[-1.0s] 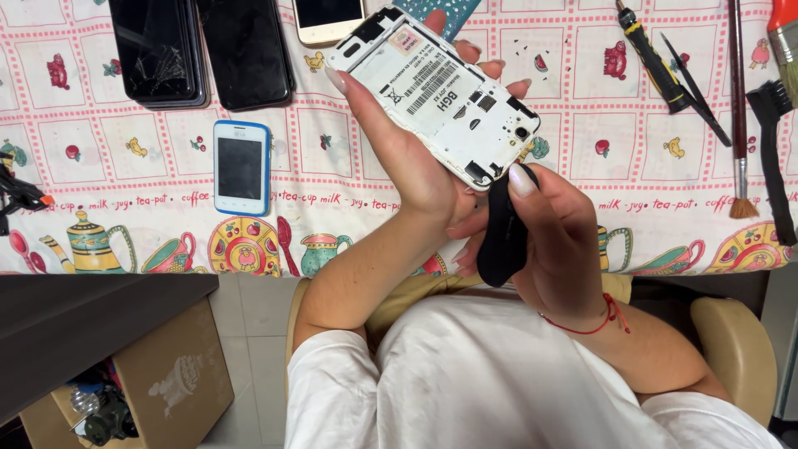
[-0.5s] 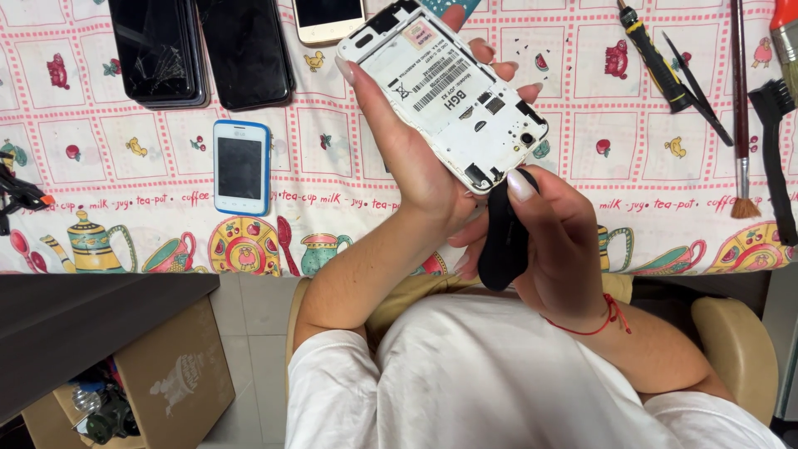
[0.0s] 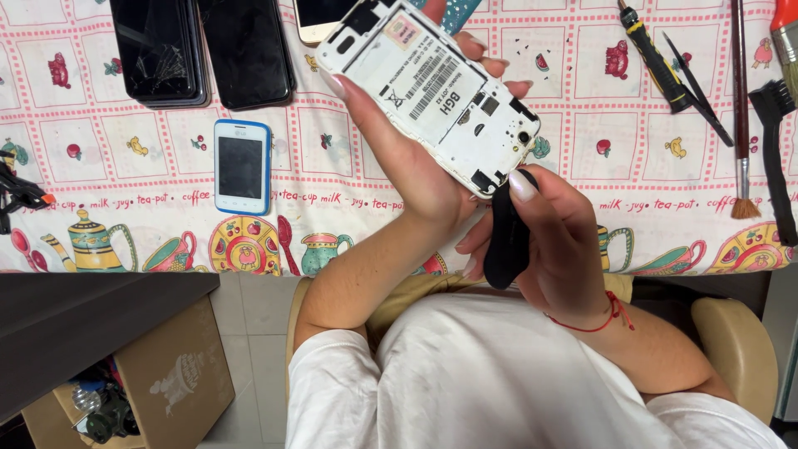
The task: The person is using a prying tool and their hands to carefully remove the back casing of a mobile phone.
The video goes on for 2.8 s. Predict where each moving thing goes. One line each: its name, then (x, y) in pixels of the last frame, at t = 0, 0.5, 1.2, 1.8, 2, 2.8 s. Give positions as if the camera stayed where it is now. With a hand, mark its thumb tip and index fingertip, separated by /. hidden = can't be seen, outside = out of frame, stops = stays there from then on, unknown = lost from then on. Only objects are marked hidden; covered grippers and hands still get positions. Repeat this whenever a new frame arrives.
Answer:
white phone with exposed back: (431, 95) (422, 95) (469, 98) (527, 111) (550, 111) (555, 174)
black plastic prying tool: (507, 231) (513, 229) (520, 237) (617, 189) (655, 193) (655, 144)
left hand: (339, 86)/(436, 6) (335, 111)/(421, 10) (381, 84)/(502, 19) (466, 81)/(597, 35) (480, 48)/(637, 56) (552, 78)/(631, 103)
right hand: (520, 185)/(494, 205) (522, 185)/(494, 195) (535, 188)/(525, 214) (602, 173)/(611, 181) (634, 180)/(644, 175) (620, 167)/(608, 127)

